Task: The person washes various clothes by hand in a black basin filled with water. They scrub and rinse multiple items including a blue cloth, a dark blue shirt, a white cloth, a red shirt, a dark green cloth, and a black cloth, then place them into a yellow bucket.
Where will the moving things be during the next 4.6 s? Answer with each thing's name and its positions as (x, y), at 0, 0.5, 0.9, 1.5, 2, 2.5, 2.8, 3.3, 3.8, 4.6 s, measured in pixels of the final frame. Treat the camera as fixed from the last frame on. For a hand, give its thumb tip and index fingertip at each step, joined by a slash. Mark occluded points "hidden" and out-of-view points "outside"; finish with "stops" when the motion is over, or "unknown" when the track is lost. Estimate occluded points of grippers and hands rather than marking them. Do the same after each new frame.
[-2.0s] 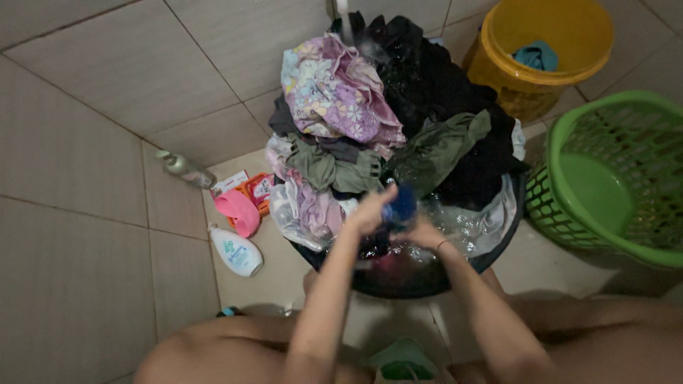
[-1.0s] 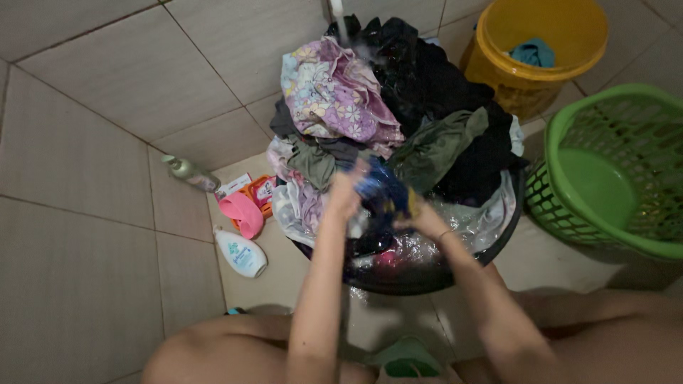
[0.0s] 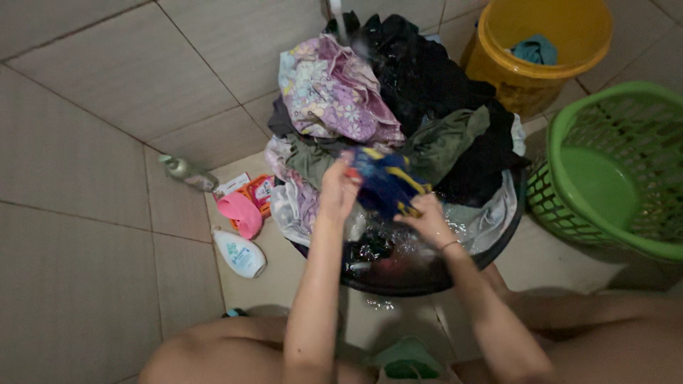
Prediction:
navy blue garment with yellow trim: (386, 185) (396, 209) (401, 195) (413, 166) (396, 188) (399, 200) (451, 150) (556, 29) hidden hidden
small white cloth: hidden hidden hidden hidden hidden hidden (436, 232) (429, 234) (388, 199) (393, 207)
left hand: (347, 159)/(356, 163) (369, 181)/(373, 186) (384, 227)/(375, 221) (399, 181)/(394, 146) (406, 165)/(417, 154) (409, 175)/(402, 176) (407, 175)/(395, 169) (423, 224)/(422, 219) (368, 157)/(368, 163) (390, 187)/(400, 185)
right hand: (394, 221)/(407, 204) (419, 180)/(421, 186) (401, 222)/(404, 217) (462, 125)/(453, 137) (383, 206)/(383, 193) (389, 214)/(404, 189) (440, 166)/(436, 158) (451, 171)/(447, 160) (426, 203)/(416, 191) (391, 190)/(390, 189)

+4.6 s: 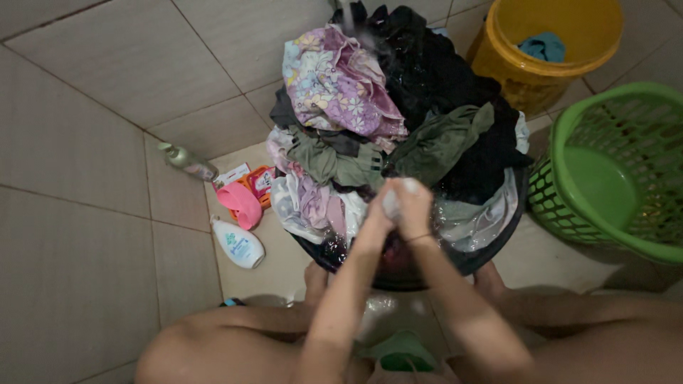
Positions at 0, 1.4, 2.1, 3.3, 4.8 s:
small white cloth: (393, 203) (400, 202) (403, 185) (420, 195) (528, 40)
left hand: (389, 182)/(399, 181) (389, 174)/(394, 187) (412, 215)/(404, 181) (410, 164)/(390, 147) (388, 211)/(400, 202)
right hand: (391, 185)/(389, 184) (420, 174)/(417, 184) (419, 162)/(413, 165) (407, 192)/(403, 179) (413, 233)/(413, 230)

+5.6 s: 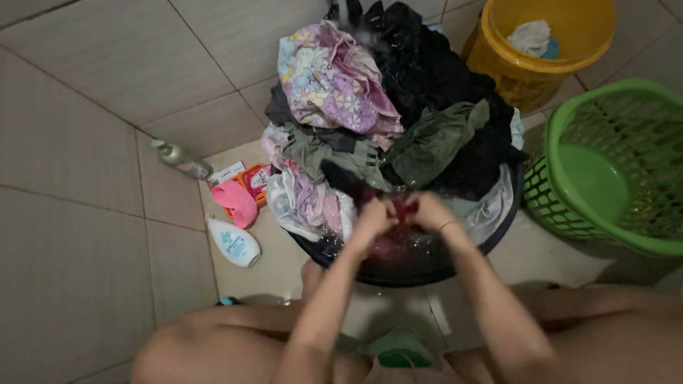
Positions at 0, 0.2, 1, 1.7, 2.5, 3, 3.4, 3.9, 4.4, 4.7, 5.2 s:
dark red garment with cartoon print: (401, 212) (401, 210) (402, 200) (404, 209) (405, 189) (410, 216) (401, 200) (385, 174) (390, 212) (404, 221) (409, 177)
left hand: (395, 223)/(391, 213) (395, 226)/(390, 208) (378, 183)/(378, 175) (400, 192)/(400, 192) (365, 169)/(371, 169) (397, 211)/(387, 201) (395, 220)/(392, 217) (365, 135)/(384, 137) (359, 174)/(369, 176) (398, 238)/(392, 230) (350, 212)/(333, 195)
right hand: (409, 220)/(407, 207) (408, 226)/(404, 216) (420, 191)/(419, 181) (419, 188)/(413, 190) (450, 170)/(439, 171) (422, 198)/(431, 180) (402, 209)/(406, 201) (404, 188)/(385, 199) (422, 227)/(423, 228) (414, 235)/(413, 227) (498, 187)/(478, 185)

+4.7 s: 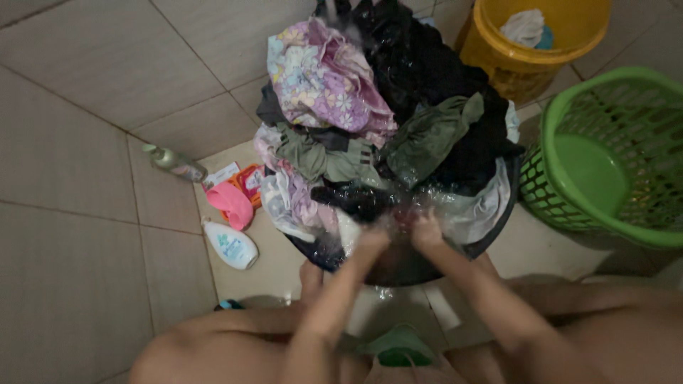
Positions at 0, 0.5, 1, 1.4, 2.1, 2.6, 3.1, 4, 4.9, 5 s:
dark red garment with cartoon print: (402, 219) (404, 175) (400, 200) (393, 168) (407, 189) (394, 187) (380, 184) (390, 201) (420, 150) (414, 156)
left hand: (397, 236)/(391, 227) (345, 213)/(328, 195) (411, 226)/(399, 221) (375, 138)/(387, 139) (394, 166)/(403, 185) (396, 208)/(394, 211) (338, 162)/(331, 156) (377, 179)/(380, 181) (399, 185)/(393, 155) (397, 171)/(390, 139)
right hand: (413, 233)/(411, 224) (498, 188)/(477, 185) (413, 197)/(407, 187) (399, 210)/(398, 198) (403, 173)/(403, 179) (395, 220)/(400, 213) (437, 175)/(444, 152) (406, 182)/(415, 178) (475, 114)/(444, 118) (476, 120)/(439, 132)

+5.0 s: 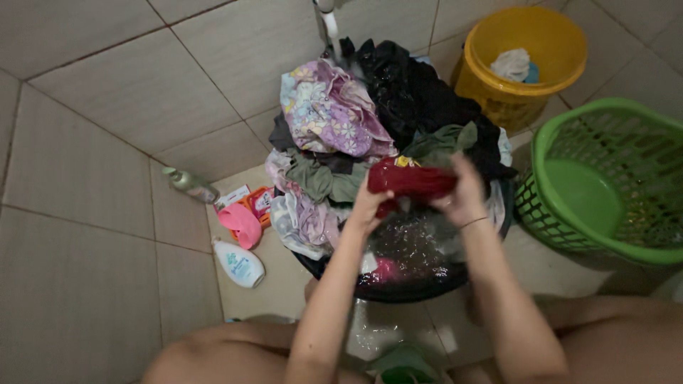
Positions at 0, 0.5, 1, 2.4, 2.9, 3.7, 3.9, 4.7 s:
dark red garment with cartoon print: (411, 181) (396, 223) (396, 214) (518, 60) stops
dark green garment: (440, 144) (440, 144) (440, 144) (409, 188) (392, 198) (398, 194) (397, 194) (396, 165)
left hand: (393, 194)/(386, 167) (411, 176)/(417, 165) (400, 183)/(383, 181) (386, 229)/(383, 222) (374, 180)/(374, 183) (390, 231)/(390, 218) (398, 236)/(397, 227) (373, 202)/(372, 181)
right hand: (462, 148)/(431, 159) (379, 209)/(381, 204) (390, 227)/(397, 204) (395, 240)/(398, 224) (411, 218)/(417, 197) (402, 219)/(407, 212) (401, 223)/(407, 211) (451, 121)/(434, 116)

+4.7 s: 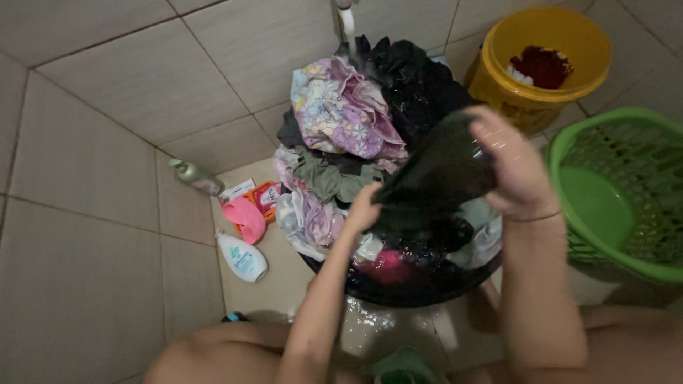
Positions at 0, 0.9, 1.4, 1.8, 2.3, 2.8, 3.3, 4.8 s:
dark green garment: (432, 176) (411, 220) (415, 182) (390, 160) (402, 208) (406, 229) (398, 186) (398, 198)
left hand: (381, 202)/(381, 180) (396, 221)/(393, 194) (415, 148)/(428, 156) (383, 134)/(398, 134) (394, 214)/(385, 204) (400, 230)/(389, 222) (318, 160)/(335, 157) (399, 201)/(408, 201)
right hand: (471, 124)/(454, 119) (404, 218)/(403, 198) (385, 200)/(382, 197) (392, 186)/(387, 181) (403, 204)/(409, 186) (405, 218)/(407, 196) (481, 143)/(482, 130) (395, 222)/(394, 201)

